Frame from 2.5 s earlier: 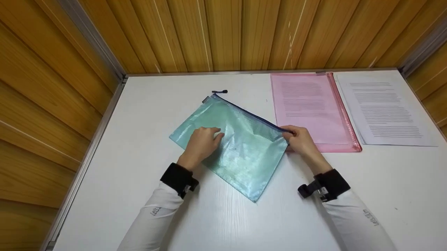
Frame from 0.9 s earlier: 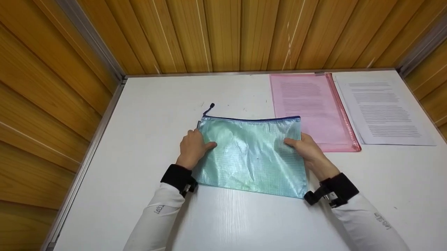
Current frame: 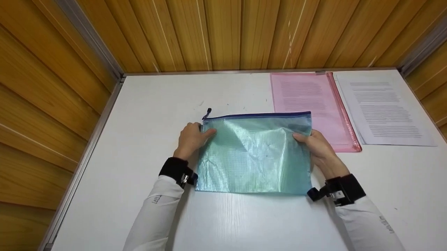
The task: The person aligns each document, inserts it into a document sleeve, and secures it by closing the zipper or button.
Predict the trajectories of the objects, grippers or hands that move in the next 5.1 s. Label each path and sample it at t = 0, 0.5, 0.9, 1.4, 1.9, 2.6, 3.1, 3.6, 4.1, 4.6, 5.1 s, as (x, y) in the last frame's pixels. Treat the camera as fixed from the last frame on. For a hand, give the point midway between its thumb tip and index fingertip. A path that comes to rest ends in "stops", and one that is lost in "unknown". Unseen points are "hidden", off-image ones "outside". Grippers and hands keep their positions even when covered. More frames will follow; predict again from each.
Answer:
green mesh document sleeve with blue zipper: (255, 153) (256, 151) (255, 150) (246, 143) (245, 141) (247, 145) (246, 147) stops
left hand: (213, 134) (217, 124) (216, 122) (213, 116) (224, 112) (246, 128) (251, 137) (250, 135) (248, 133) (248, 133) (248, 137)
right hand: (295, 135) (298, 133) (298, 132) (307, 129) (293, 130) (273, 137) (261, 142) (254, 145) (250, 150) (252, 147) (252, 146)

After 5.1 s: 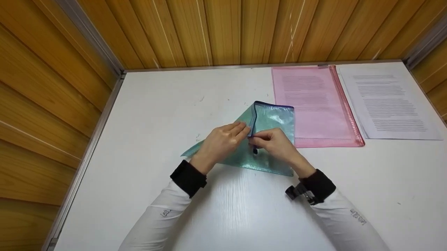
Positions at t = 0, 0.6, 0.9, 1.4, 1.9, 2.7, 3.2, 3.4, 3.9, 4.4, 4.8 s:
green mesh document sleeve with blue zipper: (244, 142) (243, 142) (243, 142) (246, 149) (243, 151) (238, 150) (239, 148) (241, 147) (242, 148) (244, 150) (246, 139)
left hand: (249, 133) (246, 134) (239, 130) (227, 126) (208, 119) (197, 117) (198, 115) (201, 114) (206, 111) (210, 107) (205, 104)
right hand: (253, 142) (261, 130) (266, 125) (277, 120) (295, 121) (317, 124) (317, 123) (310, 118) (281, 122) (279, 130) (284, 125)

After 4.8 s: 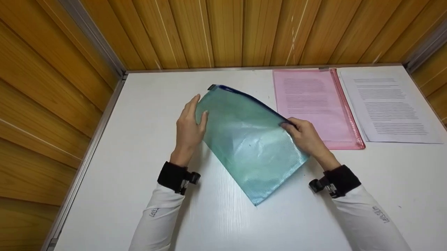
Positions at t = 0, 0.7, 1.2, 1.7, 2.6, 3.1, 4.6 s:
green mesh document sleeve with blue zipper: (248, 141) (251, 103) (245, 107) (237, 117) (233, 120) (229, 117) (226, 111)
left hand: (207, 105) (224, 124) (220, 123) (213, 127) (227, 140) (233, 148) (231, 142)
right hand: (285, 127) (290, 121) (283, 123) (275, 130) (265, 147) (259, 153) (301, 132)

